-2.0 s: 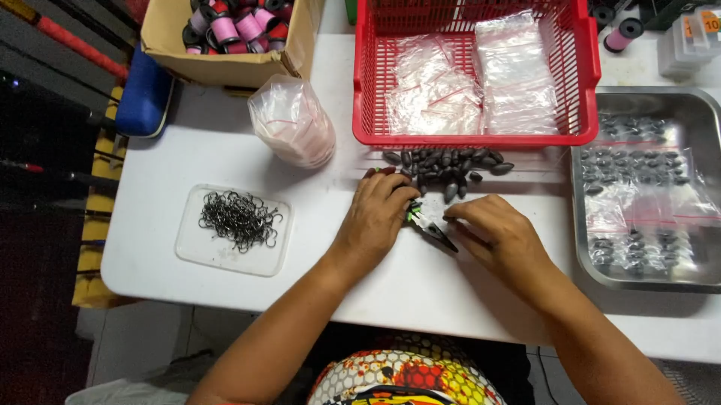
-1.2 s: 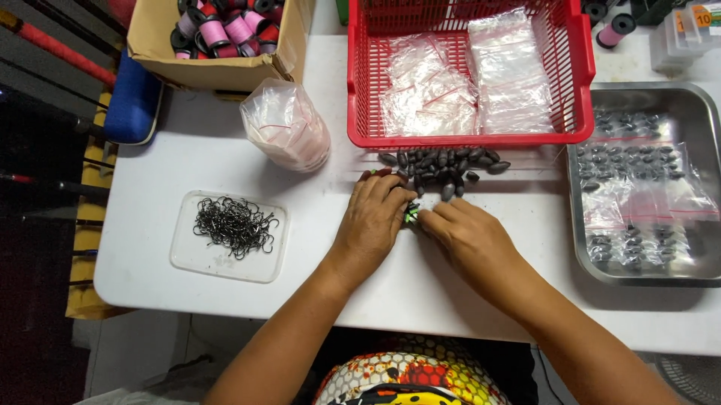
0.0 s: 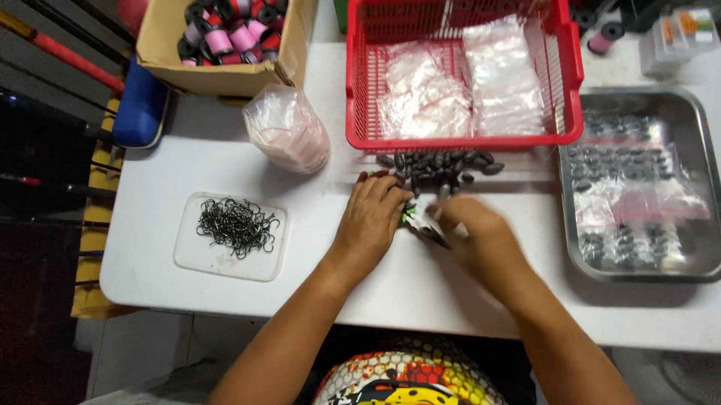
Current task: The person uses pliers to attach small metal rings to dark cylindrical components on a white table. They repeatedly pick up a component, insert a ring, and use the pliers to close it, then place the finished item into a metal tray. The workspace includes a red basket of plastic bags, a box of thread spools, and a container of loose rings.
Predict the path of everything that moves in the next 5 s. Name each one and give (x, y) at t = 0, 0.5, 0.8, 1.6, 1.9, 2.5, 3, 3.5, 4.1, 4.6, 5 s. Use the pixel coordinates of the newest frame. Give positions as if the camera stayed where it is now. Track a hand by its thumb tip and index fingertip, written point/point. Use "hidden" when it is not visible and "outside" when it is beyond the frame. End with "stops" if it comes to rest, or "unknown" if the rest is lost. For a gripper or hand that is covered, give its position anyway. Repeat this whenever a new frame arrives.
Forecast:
dark oval lead sinker: (434, 211) (509, 185) (454, 221) hidden hidden (560, 135) (438, 220) hidden hidden hidden (458, 208)
right hand: (438, 219)/(434, 215) (519, 183)/(501, 181) (454, 228)/(450, 214) (423, 225)/(419, 221) (420, 225)/(415, 221) (567, 144)/(569, 127) (450, 230)/(434, 212) (422, 224)/(419, 220) (429, 234)/(424, 232) (427, 230)/(420, 231) (463, 210)/(457, 197)

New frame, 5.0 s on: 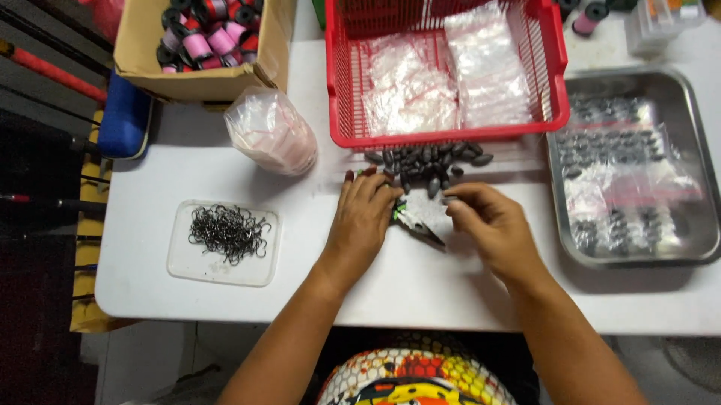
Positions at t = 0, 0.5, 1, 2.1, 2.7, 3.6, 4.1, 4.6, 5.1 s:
dark oval lead sinker: (448, 201) (476, 203) (439, 215) hidden (468, 214) hidden hidden (461, 208) hidden
left hand: (391, 201)/(400, 196) (460, 230)/(473, 200) (384, 202)/(389, 175) (388, 202)/(393, 181) stops
right hand: (453, 204)/(446, 191) (485, 205)/(474, 193) (444, 217)/(437, 203) (409, 215)/(409, 217) (469, 222)/(466, 206) (410, 215)/(407, 215) (415, 220)/(411, 218) (467, 211)/(461, 198) (413, 215)/(407, 215)

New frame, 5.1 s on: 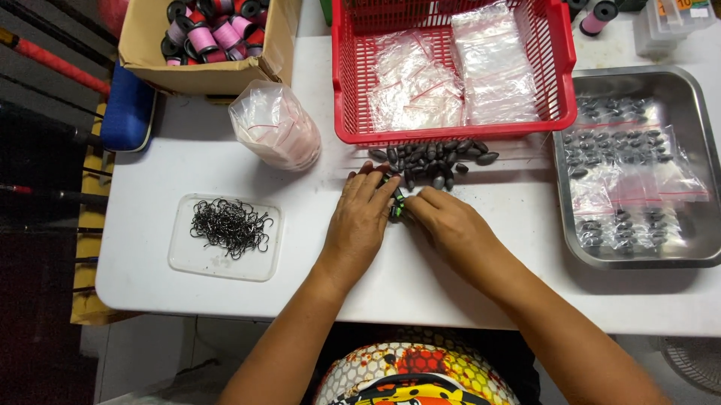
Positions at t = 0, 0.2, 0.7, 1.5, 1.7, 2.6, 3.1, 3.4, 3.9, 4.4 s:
dark oval lead sinker: hidden hidden hidden hidden hidden (518, 135) (520, 137) (505, 143) hidden hidden
left hand: (390, 199)/(398, 178) (392, 199)/(398, 178) (391, 200)/(397, 178) (390, 199)/(398, 177) (390, 199)/(398, 178) (394, 197)/(401, 171) (503, 167)/(525, 127) (492, 180)/(512, 141) (388, 203)/(393, 175) (387, 203)/(393, 176)
right hand: (416, 213)/(409, 212) (424, 227)/(414, 224) (425, 226)/(418, 231) (425, 221)/(413, 219) (424, 223)/(416, 225) (522, 139)/(518, 119) (522, 139)/(505, 131) (507, 145)/(499, 133) (433, 228)/(421, 219) (415, 223)/(404, 224)

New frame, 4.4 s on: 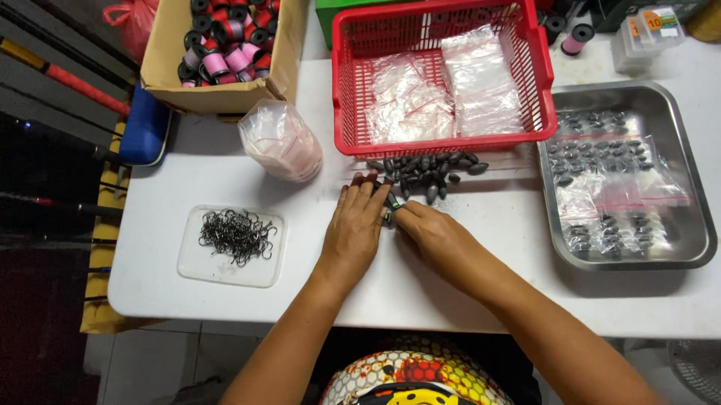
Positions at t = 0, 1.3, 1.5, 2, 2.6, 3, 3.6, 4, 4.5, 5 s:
dark oval lead sinker: hidden (471, 193) (449, 212) (444, 208) (438, 204) (433, 200) (508, 163) (500, 165) (478, 179) (428, 216)
left hand: (383, 209)/(388, 184) (382, 210)/(388, 187) (381, 210)/(389, 187) (381, 209)/(388, 186) (382, 210)/(388, 187) (382, 209)/(388, 185) (490, 185)/(514, 143) (477, 197)/(496, 164) (468, 209)/(481, 174) (388, 204)/(396, 179)
right hand: (409, 227)/(399, 229) (476, 197)/(470, 186) (450, 215)/(447, 203) (413, 231)/(403, 233) (413, 227)/(399, 225) (438, 213)/(434, 204) (507, 167)/(499, 156) (501, 171)/(498, 162) (478, 185)/(472, 174) (433, 222)/(424, 209)

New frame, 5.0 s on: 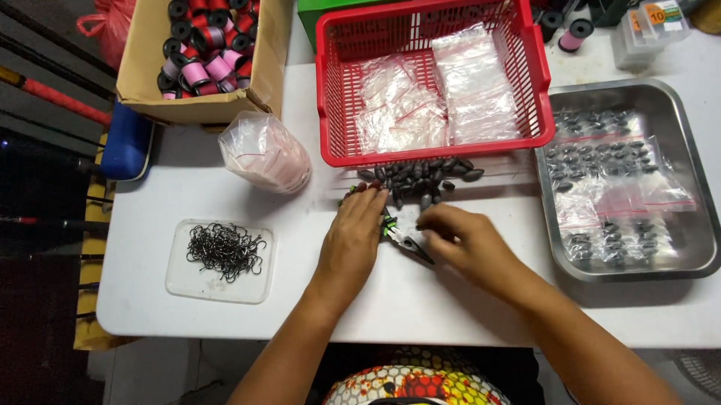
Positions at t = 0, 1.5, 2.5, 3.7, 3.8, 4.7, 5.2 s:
right hand: (426, 233)/(417, 219) (403, 238)/(394, 235) (422, 242)/(409, 229) (408, 238)/(395, 236) (415, 253)/(404, 245) (403, 231)/(393, 232) (404, 235)/(398, 236)

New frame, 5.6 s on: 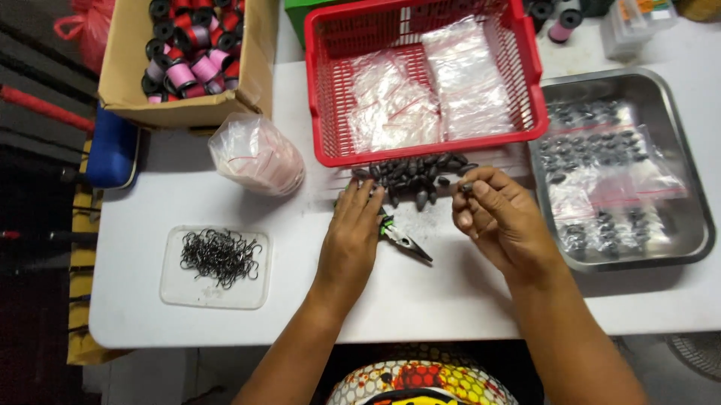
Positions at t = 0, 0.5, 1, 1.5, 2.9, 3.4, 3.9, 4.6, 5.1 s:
dark oval lead sinker: (466, 188) (473, 197) (450, 206) hidden (477, 153) (486, 152) (482, 150) (476, 146) (461, 163)
left hand: (376, 217)/(381, 190) (455, 227)/(483, 197) (410, 230)/(423, 206) (375, 225)/(376, 198) (446, 173)/(450, 142) (472, 179)/(489, 147) (376, 210)/(377, 195) (412, 192)/(413, 176) (454, 167)/(456, 156)
right hand: (476, 182)/(465, 178) (482, 194)/(463, 197) (459, 205)/(447, 194) (402, 234)/(397, 237) (486, 155)/(478, 142) (485, 161)/(473, 146) (403, 237)/(386, 235) (478, 152)/(476, 133) (459, 172)/(461, 159)

